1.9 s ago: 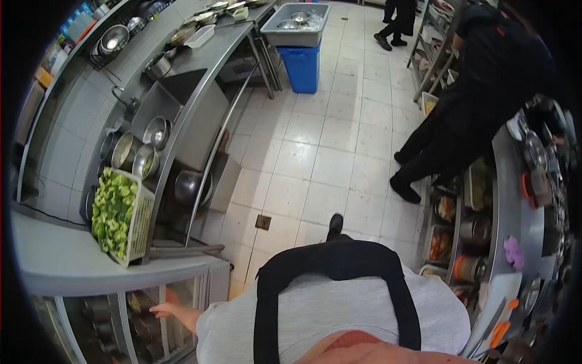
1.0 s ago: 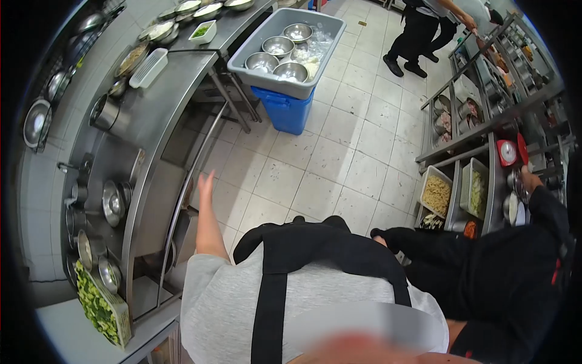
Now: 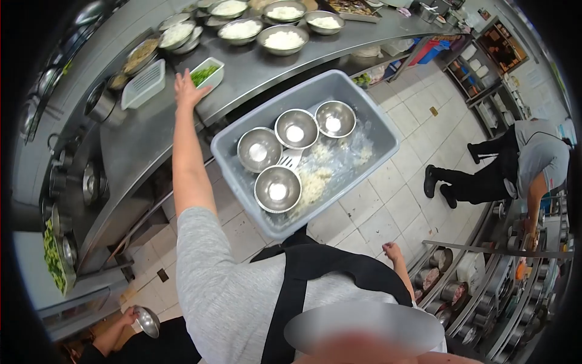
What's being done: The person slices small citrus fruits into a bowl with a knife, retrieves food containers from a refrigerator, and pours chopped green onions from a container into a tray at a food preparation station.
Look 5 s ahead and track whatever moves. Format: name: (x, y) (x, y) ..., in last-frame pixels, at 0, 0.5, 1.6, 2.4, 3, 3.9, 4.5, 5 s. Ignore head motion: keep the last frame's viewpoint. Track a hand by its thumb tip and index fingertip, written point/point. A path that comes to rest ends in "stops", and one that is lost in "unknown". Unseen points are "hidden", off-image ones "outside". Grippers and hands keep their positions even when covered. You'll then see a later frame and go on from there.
white container of chopped green onions: (206, 75) (210, 79) (453, 79) (473, 61) (485, 66) (496, 69) (518, 87) (520, 93)
left hand: (209, 88)/(186, 67) (215, 85)/(195, 65) (452, 85)/(452, 67) (471, 63)/(473, 55) (484, 63)/(489, 62) (496, 67)/(493, 66) (512, 78)/(511, 78) (503, 75)/(501, 74)
right hand: (382, 245)/(384, 245) (412, 240)/(412, 245) (465, 182)/(467, 185) (472, 88)/(471, 90) (488, 68)/(484, 67) (499, 73)/(498, 72) (520, 90)/(520, 89) (522, 96)/(522, 95)

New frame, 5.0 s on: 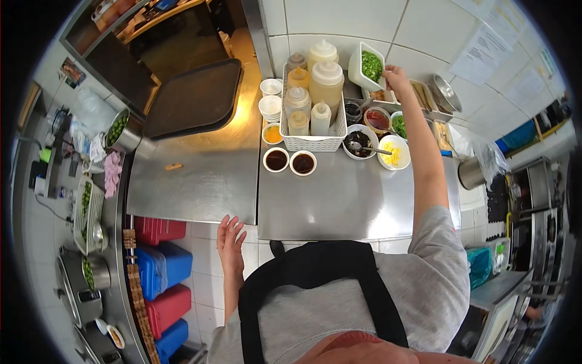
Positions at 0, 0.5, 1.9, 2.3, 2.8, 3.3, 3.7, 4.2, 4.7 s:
white container of chopped green onions: (367, 66) (354, 82) (351, 84) (352, 85) (352, 86) (352, 86) (352, 86) hidden hidden
left hand: (232, 227)/(228, 216) (229, 250)/(221, 240) (277, 201)/(268, 183) (309, 166)/(304, 148) (312, 159)/(307, 143) (300, 165)/(295, 149) (251, 210)/(241, 199) (175, 299)/(165, 295) (153, 323)/(147, 322)
right hand: (383, 70)/(380, 69) (365, 83)/(367, 82) (346, 94)/(339, 64) (349, 86)/(349, 65) (365, 89)/(368, 89) (390, 89)/(392, 85) (473, 111)/(464, 93) outside (110, 359)/outside

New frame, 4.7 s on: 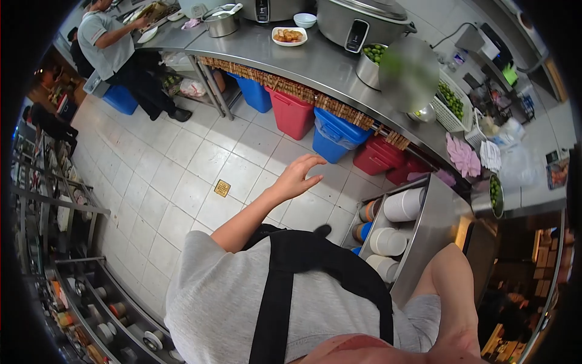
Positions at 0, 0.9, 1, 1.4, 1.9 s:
left hand: (323, 173)/(326, 159) (430, 117)/(443, 136) (444, 121)/(454, 146) (459, 146)/(466, 149) (457, 161)/(472, 153)
right hand: outside (429, 136)/(436, 123) (446, 142)/(456, 134) (457, 155)/(448, 146) unknown

